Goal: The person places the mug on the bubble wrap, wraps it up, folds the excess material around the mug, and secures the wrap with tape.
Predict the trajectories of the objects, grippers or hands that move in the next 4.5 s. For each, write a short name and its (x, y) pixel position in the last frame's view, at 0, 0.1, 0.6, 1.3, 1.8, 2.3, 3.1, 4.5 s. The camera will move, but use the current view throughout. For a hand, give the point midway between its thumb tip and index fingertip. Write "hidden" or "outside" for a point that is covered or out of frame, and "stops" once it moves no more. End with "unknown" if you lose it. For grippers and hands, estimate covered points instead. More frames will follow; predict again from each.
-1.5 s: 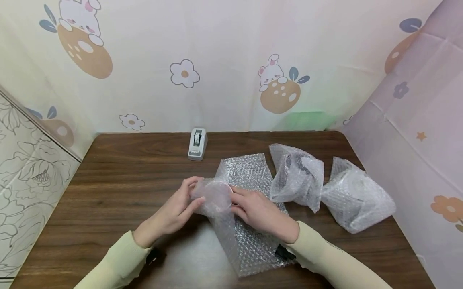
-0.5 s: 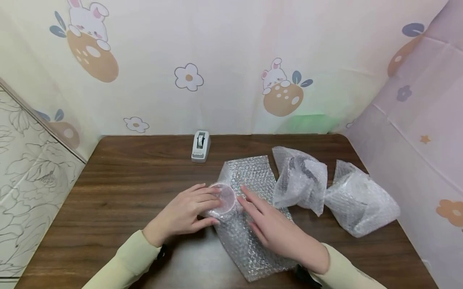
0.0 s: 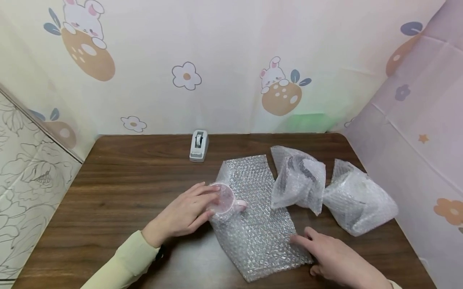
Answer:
bubble wrap sheet: (255, 217) (255, 217) (242, 210) (233, 200) (232, 197) (230, 194) stops
left hand: (224, 209) (223, 208) (223, 207) (222, 210) (219, 211) (224, 218) (219, 208) (213, 218)
right hand: (305, 258) (305, 251) (272, 232) (249, 215) (238, 213) (234, 205) (227, 214) (254, 220)

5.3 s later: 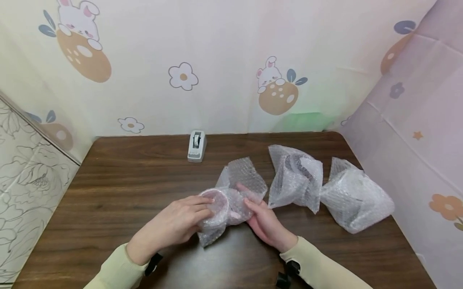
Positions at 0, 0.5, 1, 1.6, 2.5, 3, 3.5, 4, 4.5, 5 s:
pink mug: (218, 206) (227, 209) (224, 211) (226, 205) (225, 203) (227, 199) stops
bubble wrap sheet: (231, 199) (229, 211) (226, 212) (226, 208) (226, 205) (224, 203) stops
left hand: (211, 223) (222, 224) (225, 213) (225, 215) (224, 206) (213, 196) (191, 161) (203, 153) stops
right hand: (248, 192) (245, 205) (243, 214) (246, 213) (241, 211) stops

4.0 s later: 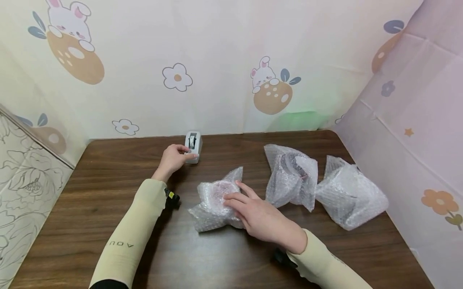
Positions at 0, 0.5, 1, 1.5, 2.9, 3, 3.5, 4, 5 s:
strip of clear tape: hidden hidden hidden (192, 147) (192, 158) (192, 158) (192, 159) (196, 170) (218, 198)
left hand: (199, 154) (200, 154) (200, 153) (202, 154) (200, 167) (200, 168) (199, 169) (203, 177) (226, 209)
right hand: (236, 210) (236, 210) (236, 210) (237, 211) (237, 211) (237, 211) (236, 210) (237, 210) (238, 199)

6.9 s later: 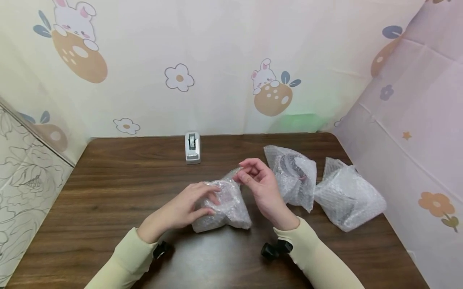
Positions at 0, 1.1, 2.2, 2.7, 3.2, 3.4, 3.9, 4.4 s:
pink mug: (223, 200) (222, 200) (222, 200) (223, 200) (223, 199) (224, 198) (236, 183) (239, 180)
bubble wrap sheet: (224, 205) (222, 208) (223, 206) (224, 205) (224, 205) (225, 204) (236, 186) (239, 183)
strip of clear tape: (236, 173) (218, 194) (224, 193) hidden hidden hidden hidden hidden
left hand: (224, 202) (221, 198) (225, 206) (226, 209) (229, 208) (230, 204) (243, 189) (247, 185)
right hand: (245, 171) (223, 191) (231, 190) (234, 183) (236, 196) (238, 199) (246, 208) (255, 201)

